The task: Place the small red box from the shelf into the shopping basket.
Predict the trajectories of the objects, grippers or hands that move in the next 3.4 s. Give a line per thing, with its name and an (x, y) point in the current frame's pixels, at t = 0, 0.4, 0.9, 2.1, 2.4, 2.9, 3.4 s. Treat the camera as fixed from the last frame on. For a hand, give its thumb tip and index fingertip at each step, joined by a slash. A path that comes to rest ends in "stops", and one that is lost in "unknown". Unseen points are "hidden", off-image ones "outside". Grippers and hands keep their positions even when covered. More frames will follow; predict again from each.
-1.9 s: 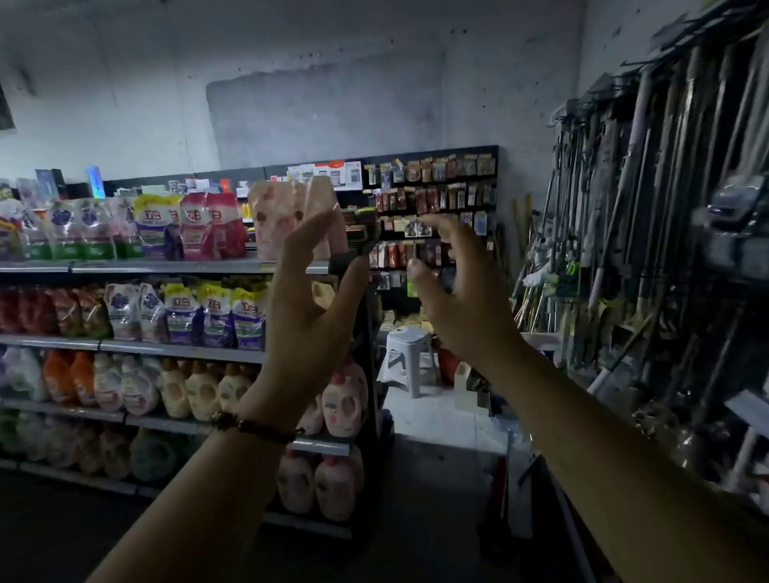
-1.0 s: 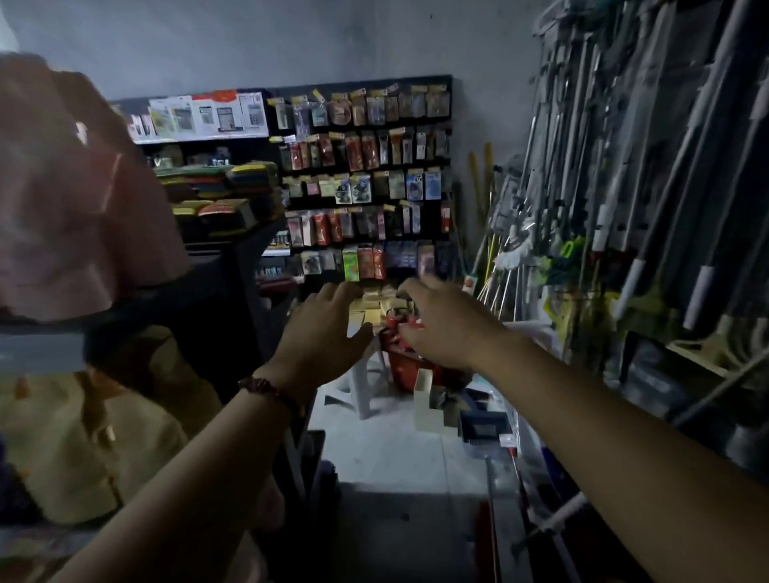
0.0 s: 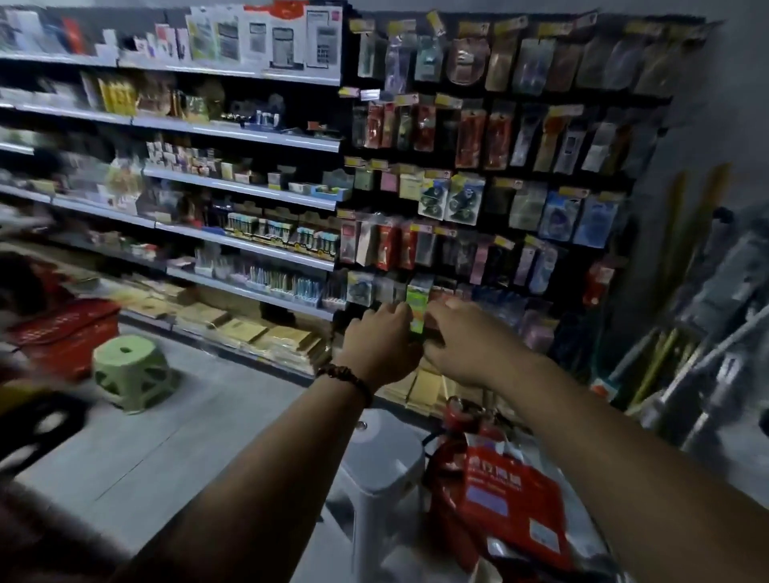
left hand: (420, 346)/(412, 318) (313, 268)/(303, 259) (161, 248)/(152, 243) (29, 243)/(19, 245) (19, 263)/(11, 266) (49, 320)/(48, 320) (56, 320)/(54, 320)
right hand: (420, 343)/(422, 318) (322, 261)/(321, 248) (178, 243)/(174, 234) (43, 240)/(41, 238) (49, 259)/(49, 257) (70, 313)/(66, 310) (83, 313)/(78, 310)

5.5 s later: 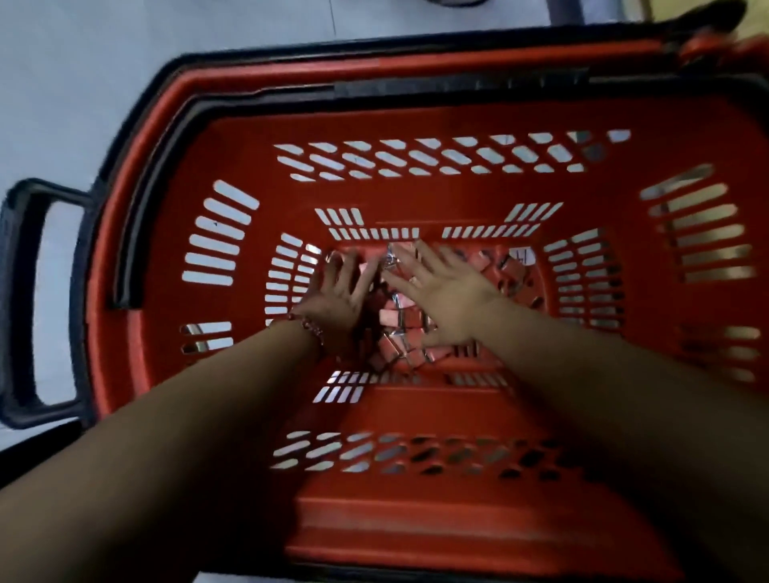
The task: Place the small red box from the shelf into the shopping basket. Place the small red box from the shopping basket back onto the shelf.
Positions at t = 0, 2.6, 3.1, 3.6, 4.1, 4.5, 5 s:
handful of small red boxes: (379, 319) (322, 352) (304, 325) (313, 319) (317, 321) (325, 305) (550, 231)
handful of small red boxes: (423, 331) (363, 347) (413, 332) (407, 327) (404, 322) (427, 310) outside
left hand: (370, 341)/(372, 256) (307, 379)/(334, 352) (337, 314)/(338, 317) (342, 305)/(350, 297) (341, 300)/(362, 303) (355, 272)/(367, 280) (584, 150)/(579, 120)
right hand: (410, 347)/(384, 268) (386, 368)/(373, 353) (388, 329)/(381, 325) (395, 322)/(366, 315) (368, 300)/(362, 311) (390, 309)/(395, 300) (695, 280)/(674, 267)

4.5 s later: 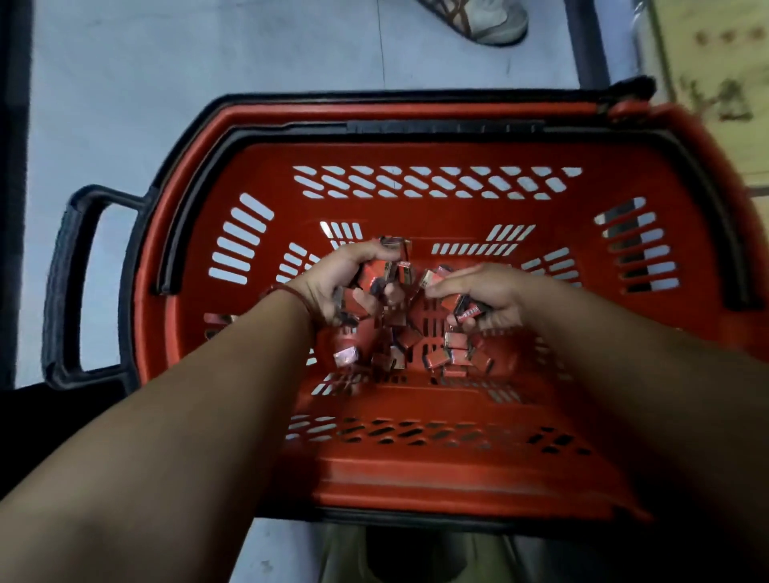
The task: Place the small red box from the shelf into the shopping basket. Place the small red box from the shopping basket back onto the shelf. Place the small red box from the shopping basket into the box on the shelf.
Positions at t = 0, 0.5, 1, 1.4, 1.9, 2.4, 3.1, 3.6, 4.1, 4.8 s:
handful of small red boxes: (375, 284) (592, 189) hidden hidden hidden hidden hidden hidden hidden hidden
handful of small red boxes: (457, 301) outside hidden hidden hidden hidden hidden hidden hidden hidden
left hand: (401, 258)/(410, 267) (614, 145)/(610, 126) unknown
right hand: (424, 297)/(427, 292) (691, 239)/(676, 238) unknown

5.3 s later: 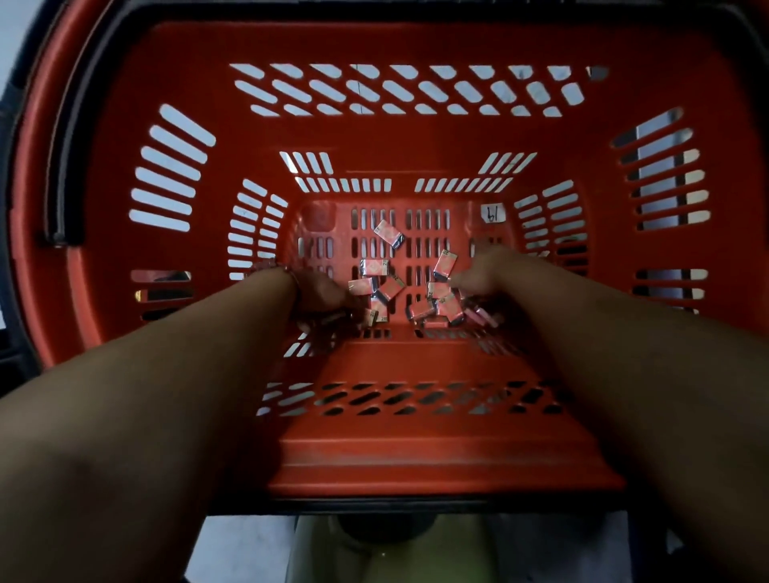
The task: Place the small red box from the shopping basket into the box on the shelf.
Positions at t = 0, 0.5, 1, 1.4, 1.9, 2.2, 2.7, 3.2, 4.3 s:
handful of small red boxes: (370, 301) (370, 299) (379, 296) (383, 295) (381, 295) (379, 296) (366, 280) (370, 289) (354, 260)
handful of small red boxes: (451, 303) (436, 304) (413, 302) (411, 298) (402, 300) (399, 304) (426, 298) (430, 292) (399, 243)
left hand: (362, 301)/(352, 320) (358, 272)/(366, 289) (386, 325)/(378, 313) (393, 341)/(379, 290) (394, 338)/(395, 312) (379, 339)/(386, 313) (347, 325)/(370, 304) (398, 270)/(397, 282) (354, 282)/(359, 234)
right hand: (454, 278)/(479, 262) (415, 268)/(441, 283) (420, 334)/(423, 281) (403, 334)/(409, 275) (394, 334)/(394, 281) (397, 335)/(386, 288) (431, 322)/(407, 300) (402, 263)/(399, 279) (391, 248)/(394, 219)

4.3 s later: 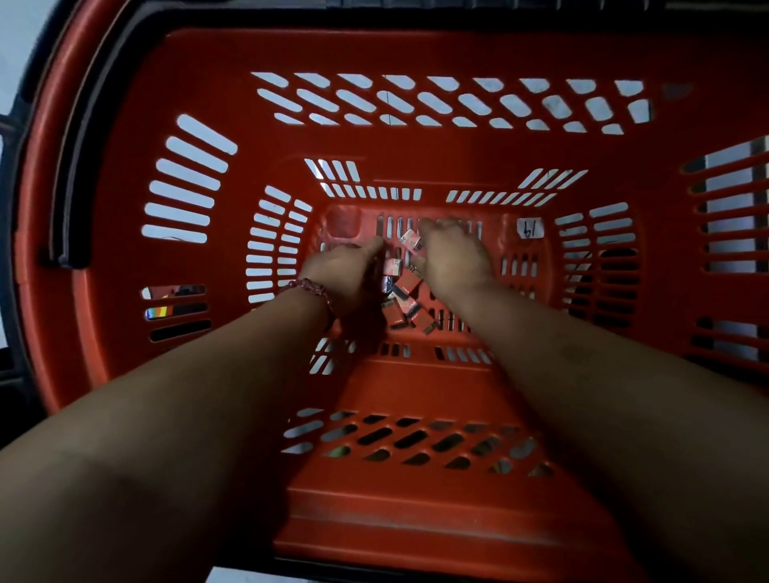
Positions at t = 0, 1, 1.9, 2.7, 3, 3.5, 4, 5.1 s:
handful of small red boxes: (379, 270) (380, 264) (623, 177) hidden hidden hidden hidden hidden
handful of small red boxes: (427, 250) (422, 255) outside hidden hidden hidden hidden hidden
left hand: (379, 291)/(384, 240) (383, 270)/(384, 248) (675, 221)/(589, 202) unknown
right hand: (418, 255)/(422, 224) (435, 273)/(421, 245) outside unknown

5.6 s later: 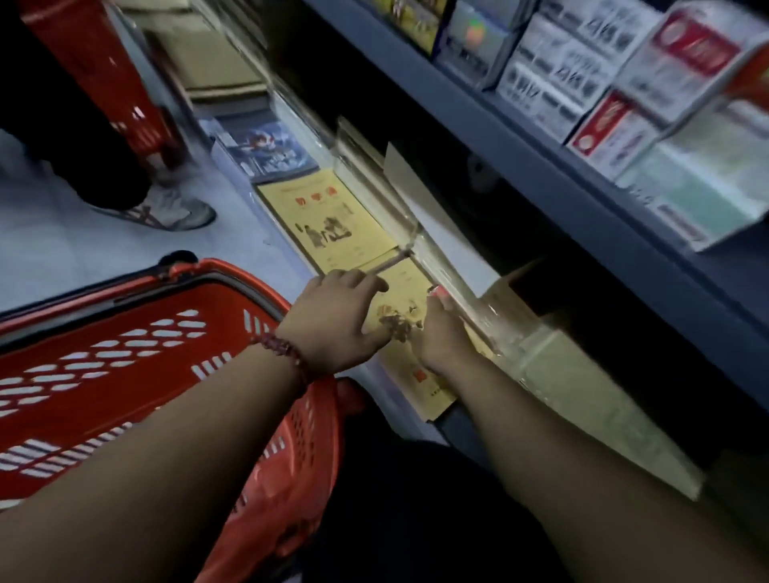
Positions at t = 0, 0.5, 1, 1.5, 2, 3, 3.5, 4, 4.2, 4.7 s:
red shopping basket: (156, 415) (156, 415) (156, 415) (156, 415) (156, 415) (156, 415) (75, 512) (0, 472) outside outside
small red box: (440, 295) (423, 304) (330, 275) (130, 463) (193, 507) (201, 480) (162, 581) (118, 465) (103, 421) hidden
few small red boxes: (173, 530) (173, 530) (173, 530) (173, 530) (171, 530) (144, 507) outside outside hidden hidden
left hand: (395, 322)/(385, 283) (389, 279)/(390, 266) (260, 323)/(263, 307) (85, 563)/(92, 477) (151, 531)/(177, 487) (151, 547)/(119, 543) outside (13, 551)/outside outside outside
right hand: (416, 331)/(428, 298) (420, 312)/(435, 298) (321, 278)/(324, 276) (157, 515)/(149, 470) (184, 548)/(187, 505) (197, 492)/(201, 467) outside/(162, 570) (123, 465)/(137, 447) (108, 424)/(123, 408) (103, 382)/(116, 363)

